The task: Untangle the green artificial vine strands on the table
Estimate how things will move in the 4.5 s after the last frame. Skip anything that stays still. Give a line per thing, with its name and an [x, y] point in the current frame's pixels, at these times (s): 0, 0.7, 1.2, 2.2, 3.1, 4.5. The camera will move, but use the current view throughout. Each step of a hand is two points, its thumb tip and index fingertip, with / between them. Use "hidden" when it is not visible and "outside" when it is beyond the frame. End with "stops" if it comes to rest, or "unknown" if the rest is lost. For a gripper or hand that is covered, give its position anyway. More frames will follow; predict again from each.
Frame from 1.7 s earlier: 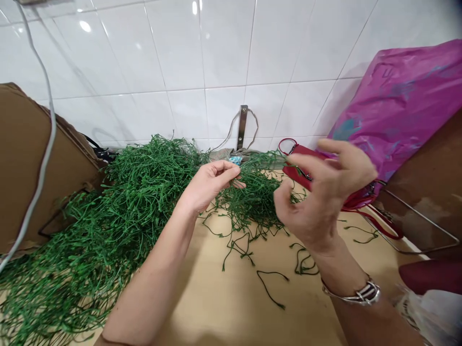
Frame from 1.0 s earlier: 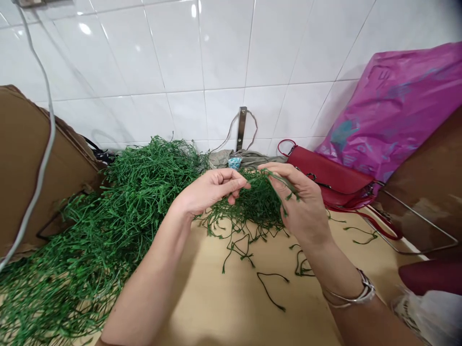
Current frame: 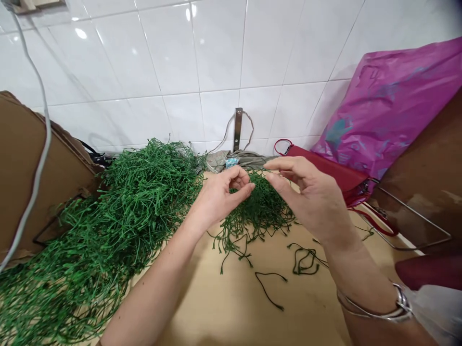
small bunch of green artificial vine strands: [247, 195] [254, 194] [256, 195] [257, 203] stops
left hand: [254, 186]/[247, 189] [252, 187]/[246, 193] [254, 192]/[249, 195] [263, 188]/[255, 195] [259, 192]/[256, 194] [257, 192]/[259, 202]
right hand: [271, 175]/[266, 170] [263, 179]/[261, 187] [260, 182]/[258, 189] [303, 165]/[301, 164] [264, 186]/[266, 187] [285, 175]/[283, 185]

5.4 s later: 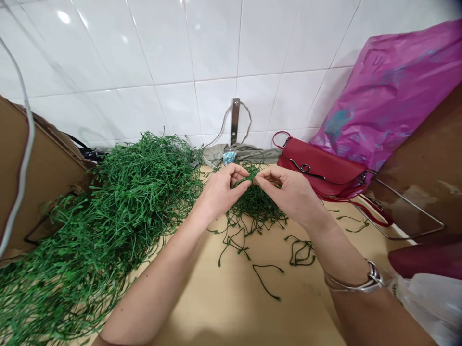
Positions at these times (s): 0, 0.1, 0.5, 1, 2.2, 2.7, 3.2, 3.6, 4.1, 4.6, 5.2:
small bunch of green artificial vine strands: [251, 189] [252, 189] [250, 190] [247, 192] [254, 190] [248, 193] [248, 192] [252, 193] [264, 205] [245, 186] [246, 184]
left hand: [248, 183]/[247, 178] [248, 183]/[246, 182] [247, 182]/[249, 182] [246, 180]/[245, 185] [255, 181]/[250, 181] [246, 185]/[246, 185] [243, 180]/[244, 185] [251, 180]/[252, 191] [283, 189]/[281, 203] [239, 167]/[244, 166] [246, 172]/[244, 177]
right hand: [254, 180]/[256, 185] [256, 178]/[255, 184] [256, 180]/[254, 186] [248, 181]/[252, 187] [255, 177]/[252, 181] [249, 181]/[249, 186] [258, 183]/[258, 190] [260, 178]/[256, 185] [273, 174]/[269, 181] [262, 169]/[259, 182] [250, 177]/[256, 191]

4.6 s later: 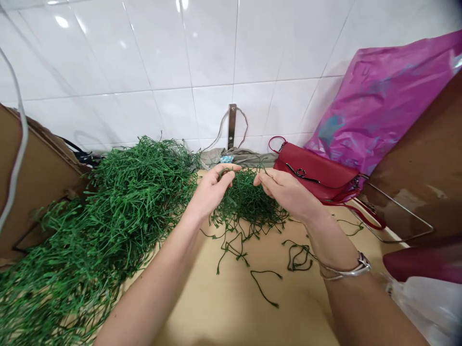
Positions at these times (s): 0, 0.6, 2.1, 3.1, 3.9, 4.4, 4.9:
small bunch of green artificial vine strands: [242, 190] [243, 189] [242, 196] [226, 188] [238, 185] [248, 185] [242, 185]
left hand: [236, 172]/[241, 171] [243, 177]/[241, 182] [239, 183]/[235, 193] [204, 143]/[225, 146] [237, 173]/[237, 164] [243, 164]/[238, 159] [244, 168]/[237, 181]
right hand: [259, 174]/[256, 186] [247, 182]/[253, 196] [249, 187]/[249, 200] [231, 191]/[234, 197] [243, 187]/[243, 178] [258, 174]/[257, 175] [266, 166]/[261, 178]

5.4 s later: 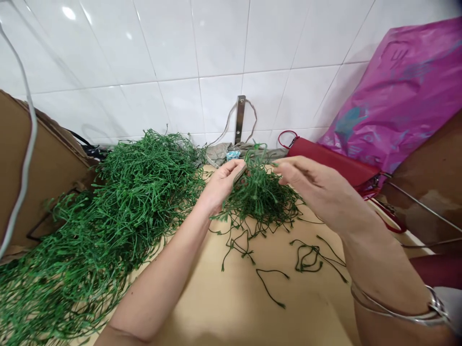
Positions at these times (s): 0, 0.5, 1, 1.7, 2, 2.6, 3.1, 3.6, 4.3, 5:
left hand: [255, 163]/[249, 172] [288, 198]/[264, 156] [230, 164]/[242, 162] [254, 173]/[238, 165] [254, 174]/[242, 166] [255, 178]/[242, 168] [246, 178]/[242, 170] [256, 179]/[251, 183] [259, 175]/[255, 169] [265, 186]/[260, 166]
right hand: [278, 165]/[270, 173] [269, 171]/[270, 180] [279, 160]/[292, 180] [269, 171]/[269, 172] [261, 176]/[262, 178] [270, 173]/[269, 178] [259, 174]/[263, 180] [271, 169]/[266, 177] [285, 155]/[270, 159] [270, 173]/[268, 173]

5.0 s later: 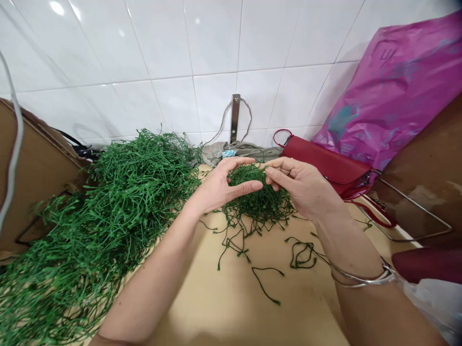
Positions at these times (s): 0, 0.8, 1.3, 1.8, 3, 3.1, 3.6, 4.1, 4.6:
small bunch of green artificial vine strands: [253, 178] [254, 190] [253, 190] [250, 188] [258, 197] [260, 194] [258, 189] [256, 189] [264, 194]
left hand: [258, 185]/[254, 165] [255, 180]/[252, 184] [247, 184]/[245, 190] [245, 172]/[248, 171] [253, 176]/[248, 183] [252, 176]/[246, 184] [251, 177]/[246, 185] [251, 179]/[249, 186] [251, 175]/[247, 183]
right hand: [263, 171]/[262, 171] [260, 178]/[259, 179] [284, 169]/[284, 171] [276, 166]/[281, 149] [266, 166]/[262, 179] [266, 168]/[260, 169] [262, 172]/[259, 172] [259, 172]/[255, 181] [291, 159]/[290, 164]

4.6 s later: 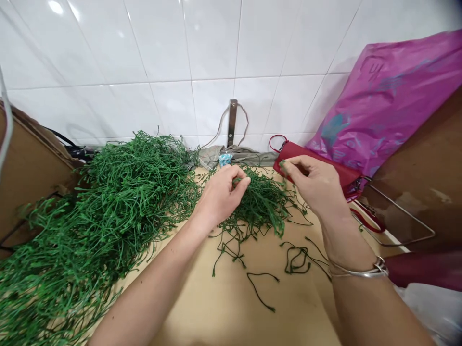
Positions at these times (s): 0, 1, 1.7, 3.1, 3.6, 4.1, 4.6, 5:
small bunch of green artificial vine strands: [260, 199] [247, 196] [250, 199] [221, 230] [214, 258] [216, 249] [222, 244] [219, 247]
left hand: [247, 180]/[243, 188] [255, 181]/[247, 190] [251, 190]/[244, 196] [216, 211]/[212, 204] [208, 228]/[206, 227] [208, 229]/[203, 228] [205, 232]/[203, 228] [199, 235]/[205, 221]
right hand: [287, 165]/[285, 170] [261, 177]/[258, 178] [261, 179]/[260, 186] [232, 228]/[227, 208] [221, 245]/[220, 245] [224, 242]/[223, 234] [241, 226]/[239, 223] [234, 232]/[232, 227]

